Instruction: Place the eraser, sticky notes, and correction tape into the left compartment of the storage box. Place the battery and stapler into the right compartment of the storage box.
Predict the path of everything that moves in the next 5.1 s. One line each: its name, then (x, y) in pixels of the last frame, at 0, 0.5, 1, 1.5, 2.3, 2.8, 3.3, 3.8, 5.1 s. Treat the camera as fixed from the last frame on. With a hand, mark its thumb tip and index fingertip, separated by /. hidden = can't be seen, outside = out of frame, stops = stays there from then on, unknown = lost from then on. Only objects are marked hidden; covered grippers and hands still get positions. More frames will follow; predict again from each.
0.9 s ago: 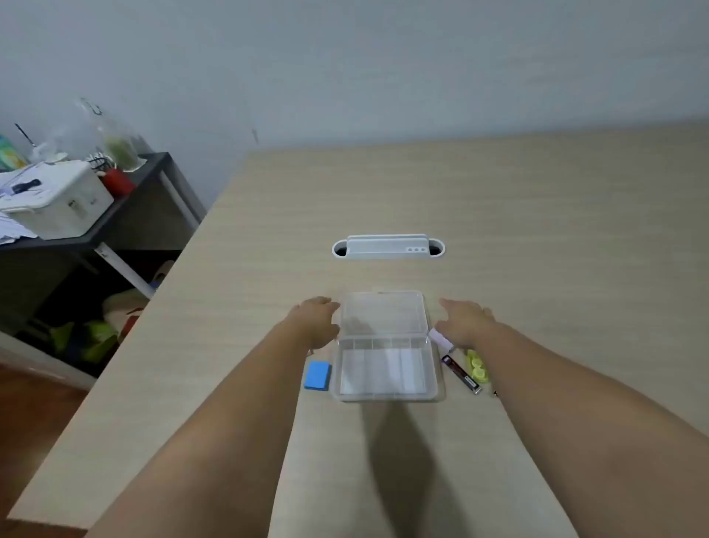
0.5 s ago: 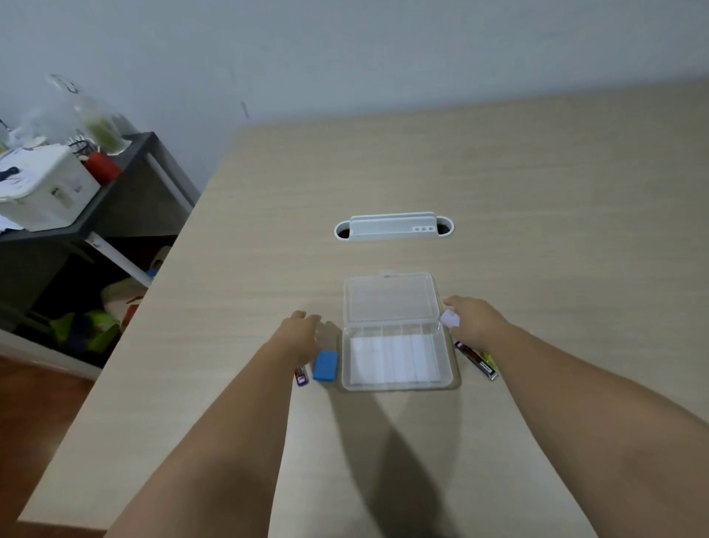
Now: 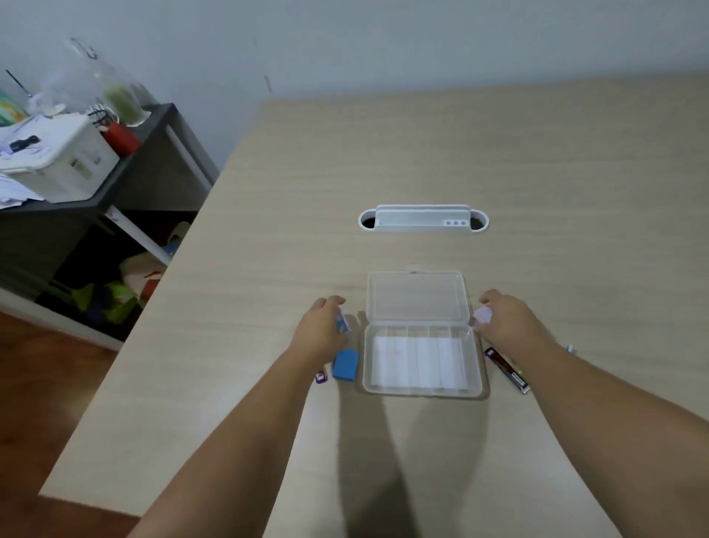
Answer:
eraser in green and blue sleeve: (342, 323) (377, 361) (376, 375) stops
pale pink sticky note pad: (483, 315) (436, 293) (379, 335) (377, 344) stops
blue sticky note pad: (346, 364) (346, 364) (347, 364) (344, 359) (400, 362) stops
yellow-green correction tape: (526, 363) (526, 363) (526, 363) (526, 363) (513, 351) (431, 358) (421, 370) stops
slim black battery-like case: (320, 376) (320, 376) (320, 376) (320, 376) (320, 376) (324, 364) (327, 356) (411, 374) (441, 373)
slim battery-like case with purple cap: (506, 369) (506, 369) (506, 369) (506, 369) (506, 369) (503, 366) (500, 362) (496, 358) (449, 370)
left hand: (343, 334)/(342, 300) (374, 380)/(382, 331) (342, 390)/(343, 337) (349, 372)/(348, 338) (399, 381)/(397, 349) (353, 352)/(348, 318) (324, 359)/(331, 347) (401, 341)/(405, 339) (438, 395)/(411, 323)
right hand: (480, 320)/(483, 306) (429, 299)/(430, 287) (382, 330)/(378, 324) (383, 340)/(379, 329) (522, 353)/(510, 337) (422, 339)/(424, 325) (447, 319)/(446, 318) (501, 374)/(501, 356) (516, 341)/(531, 325)

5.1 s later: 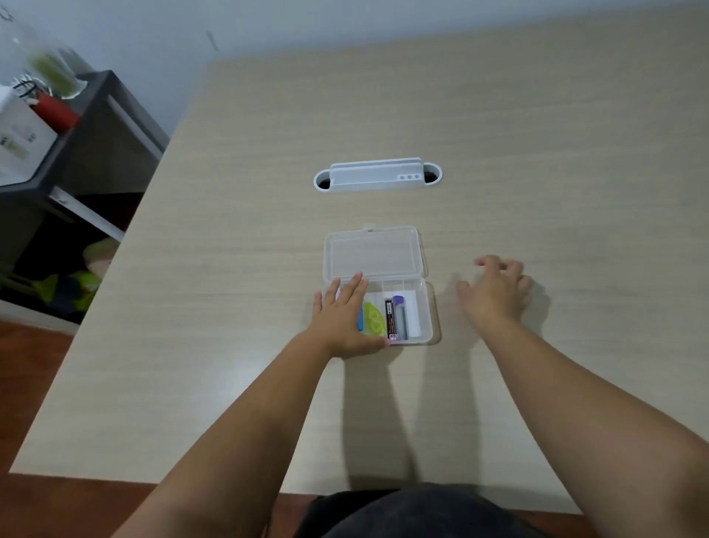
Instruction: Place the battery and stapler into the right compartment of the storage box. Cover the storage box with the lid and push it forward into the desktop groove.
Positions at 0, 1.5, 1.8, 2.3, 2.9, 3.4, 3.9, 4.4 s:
clear plastic storage box with hinged lid: (378, 293) (378, 293) (378, 293) (379, 294) (386, 312) (381, 315) (380, 269) (379, 223)
light blue stapler: hidden (414, 300) (416, 305) (420, 313) (420, 313) hidden hidden hidden
left hand: (389, 340)/(364, 275) (388, 340)/(364, 277) (389, 340)/(364, 276) (318, 251)/(341, 264) (364, 305)/(358, 284) (365, 312)/(349, 279) (366, 260)/(353, 232) (365, 211)/(353, 189)
right hand: (462, 284)/(476, 268) (403, 302)/(423, 269) (400, 319)/(410, 286) (431, 307)/(418, 292) (430, 289)/(434, 290) (402, 311)/(399, 286) (398, 259)/(396, 239) (396, 205)/(393, 191)

